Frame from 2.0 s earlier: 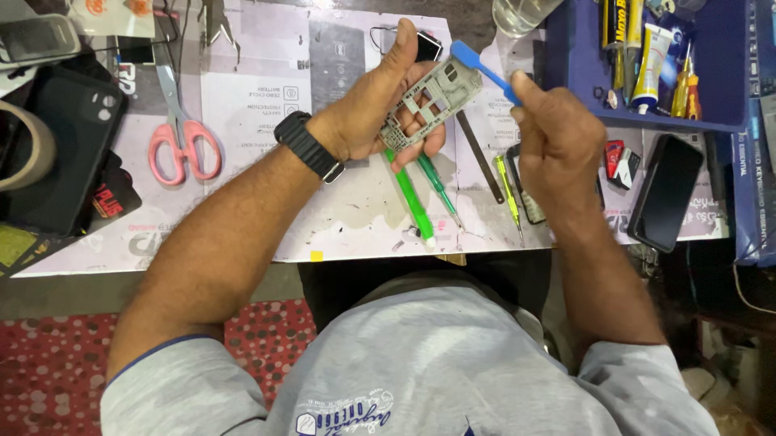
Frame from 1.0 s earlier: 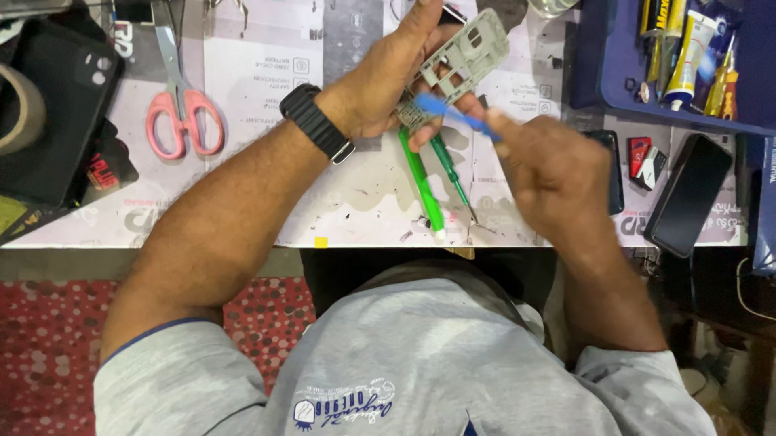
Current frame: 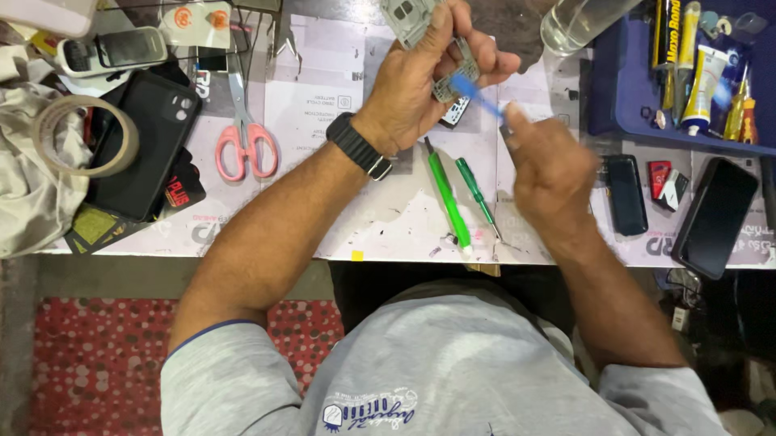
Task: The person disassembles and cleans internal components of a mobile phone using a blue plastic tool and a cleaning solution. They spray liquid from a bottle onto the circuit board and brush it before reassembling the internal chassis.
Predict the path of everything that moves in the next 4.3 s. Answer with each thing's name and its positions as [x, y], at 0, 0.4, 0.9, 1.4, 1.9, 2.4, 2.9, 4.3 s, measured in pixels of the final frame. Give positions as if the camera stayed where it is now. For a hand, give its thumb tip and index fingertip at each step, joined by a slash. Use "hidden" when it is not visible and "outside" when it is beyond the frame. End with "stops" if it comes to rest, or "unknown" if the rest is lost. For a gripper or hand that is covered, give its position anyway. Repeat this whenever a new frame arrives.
grey plastic phone chassis: [430, 39] [432, 43] [430, 43] [425, 38] [422, 46] [432, 55] [458, 66] [477, 87]
blue toothbrush: [503, 116] [499, 121] [497, 121] [508, 107] [510, 114] [495, 125] [528, 149] [513, 164]
left hand: [431, 11]/[463, 36] [430, 11]/[461, 34] [429, 8]/[460, 34] [428, 10]/[456, 37] [420, 12]/[455, 36] [409, 12]/[458, 63] [429, 17]/[481, 73] [419, 32]/[491, 78]
right hand: [519, 138]/[511, 109] [512, 134]/[501, 111] [518, 139]/[498, 112] [530, 118]/[512, 91] [533, 132]/[516, 105] [511, 140]/[498, 116] [534, 151]/[537, 138] [500, 167]/[518, 145]

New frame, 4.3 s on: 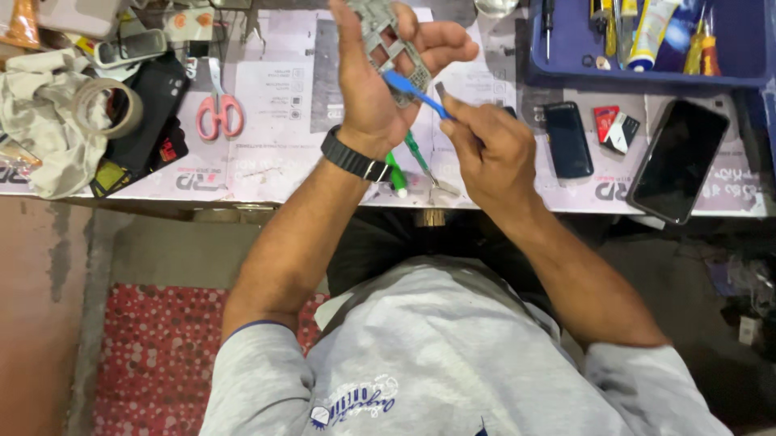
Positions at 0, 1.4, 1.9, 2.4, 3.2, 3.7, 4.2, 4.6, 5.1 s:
grey plastic phone chassis: [388, 46] [384, 30] hidden hidden [352, 87] [364, 88] [369, 89] [380, 98] [376, 94]
blue toothbrush: [446, 114] [461, 32] [446, 39] [430, 47] [433, 141] [442, 134] [436, 125] [443, 133] [466, 141]
left hand: [324, 7]/[402, 39] outside/[371, 31] unknown
right hand: [439, 121]/[442, 93] [484, 54]/[487, 66] outside/[521, 19] [477, 81]/[449, 62] [456, 141]/[435, 124] [449, 138]/[437, 114] [445, 138]/[437, 114] [453, 141]/[441, 118] [479, 151]/[468, 125]

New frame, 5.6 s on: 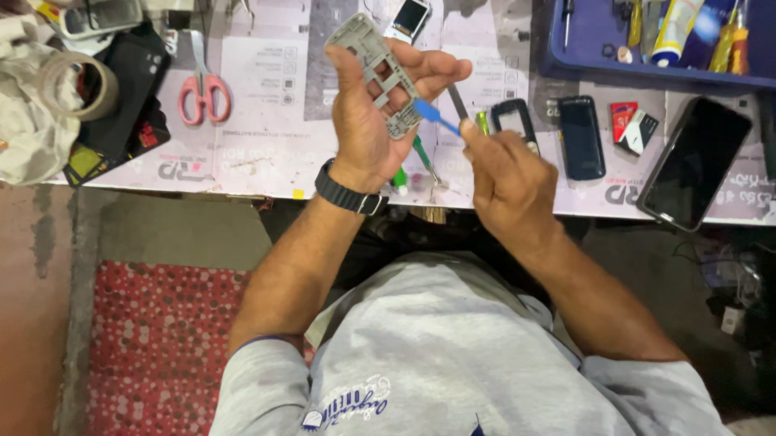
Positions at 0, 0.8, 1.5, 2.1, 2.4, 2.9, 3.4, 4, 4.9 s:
grey plastic phone chassis: [377, 75] [378, 76] [383, 74] [374, 81] [370, 81] [359, 87] [358, 88] [359, 91] [358, 84]
blue toothbrush: [464, 136] [451, 140] [454, 136] [483, 133] [463, 133] [484, 132] [445, 140] [435, 142] [427, 137]
left hand: [325, 53]/[413, 65] [320, 51]/[406, 69] [326, 54]/[411, 72] [323, 60]/[408, 75] [318, 62]/[401, 80] [301, 72]/[386, 87] [307, 73]/[381, 91] [314, 69]/[377, 100] [312, 61]/[373, 83]
right hand: [472, 142]/[462, 115] [466, 151]/[449, 131] [473, 148]/[459, 123] [481, 147]/[480, 120] [476, 147]/[461, 121] [477, 144]/[486, 119] [462, 158]/[445, 132] [457, 150]/[431, 128] [434, 146]/[416, 117]

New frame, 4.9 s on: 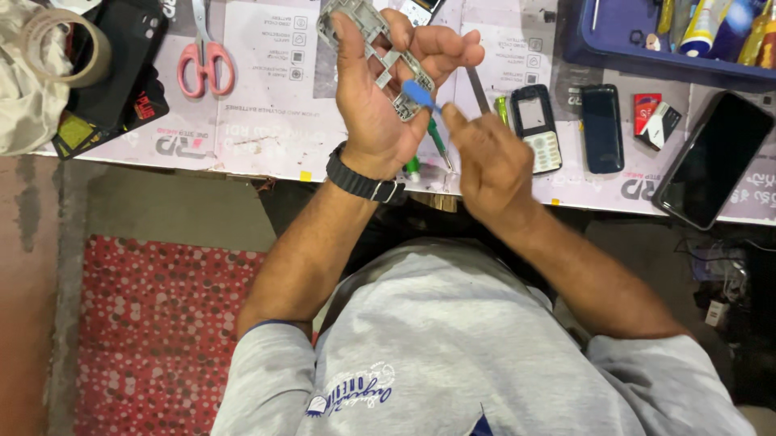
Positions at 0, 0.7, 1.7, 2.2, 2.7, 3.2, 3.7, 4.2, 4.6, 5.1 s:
grey plastic phone chassis: [382, 56] [382, 49] [388, 55] [393, 51] [392, 44] [403, 51] [396, 50] [407, 50] [402, 48] [398, 49]
blue toothbrush: [451, 119] [440, 127] [463, 102] [468, 105] [461, 91] [465, 94] [465, 100] [467, 99] [457, 113] [456, 114]
left hand: [334, 26]/[398, 55] [346, 33]/[413, 62] [343, 27]/[416, 59] [345, 27]/[420, 55] [345, 16]/[424, 49] [356, 13]/[435, 46] [350, 17]/[429, 41] [357, 20]/[434, 48] [350, 22]/[428, 48] [348, 22]/[423, 51]
right hand: [456, 129]/[442, 96] [455, 142]/[442, 112] [473, 125]/[454, 98] [478, 104]/[465, 77] [473, 104]/[459, 67] [470, 97]/[458, 59] [466, 111]/[452, 70] [465, 108]/[454, 66] [464, 118]/[456, 85] [457, 121]/[451, 85]

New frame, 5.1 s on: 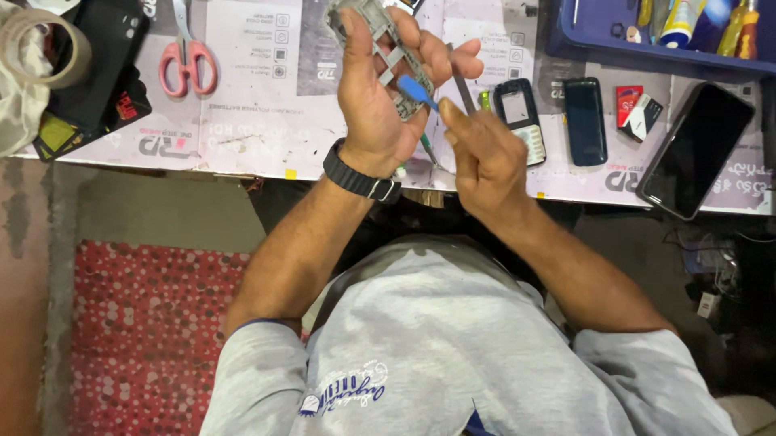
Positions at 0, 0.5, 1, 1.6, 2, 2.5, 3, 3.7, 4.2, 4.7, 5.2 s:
grey plastic phone chassis: [384, 51] [381, 57] [374, 47] [363, 54] [384, 59] [384, 61] [346, 51] [305, 81] [330, 27] [330, 33] [318, 41]
blue toothbrush: [444, 114] [440, 116] [433, 125] [427, 136] [452, 117] [453, 125] [519, 29] [507, 12] [506, 35] [415, 9] [415, 9]
left hand: [335, 26]/[410, 53] [331, 28]/[406, 52] [327, 26]/[403, 49] [317, 41]/[393, 53] [334, 33]/[409, 59] [337, 33]/[411, 63] [300, 23]/[372, 45] [293, 66]/[331, 73] outside outside/[323, 1] outside/[312, 10]
right hand: [445, 121]/[438, 85] [444, 125]/[436, 89] [440, 131]/[427, 98] [429, 146]/[413, 121] [459, 116]/[441, 92] [460, 138]/[449, 110] [529, 48]/[529, 16] [533, 32]/[522, 3] [516, 37]/[517, 10] [391, 27]/outside [409, 27]/outside

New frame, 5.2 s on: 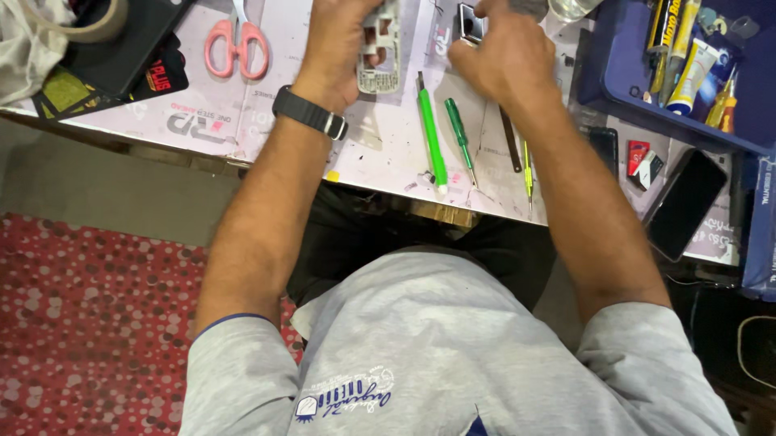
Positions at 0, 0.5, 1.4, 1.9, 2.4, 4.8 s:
grey plastic phone chassis: [380, 39] [383, 41] [391, 38] [397, 50] [409, 60] [409, 60]
phone circuit board with screen: [470, 24] [503, 81] [509, 67] [505, 69] [517, 66] [481, 58]
clear plastic bottle of cleaning solution: [572, 7] [572, 7] [572, 7] [572, 7] hidden [661, 104]
left hand: outside/[381, 7] outside/[395, 10] outside/[414, 23] [397, 16]/[411, 34] [394, 22]/[369, 8] outside/[499, 11]
right hand: [461, 49]/[484, 13] [529, 70]/[484, 56] [550, 67]/[502, 62] [546, 67]/[494, 62] [551, 64]/[501, 55] [674, 83]/outside

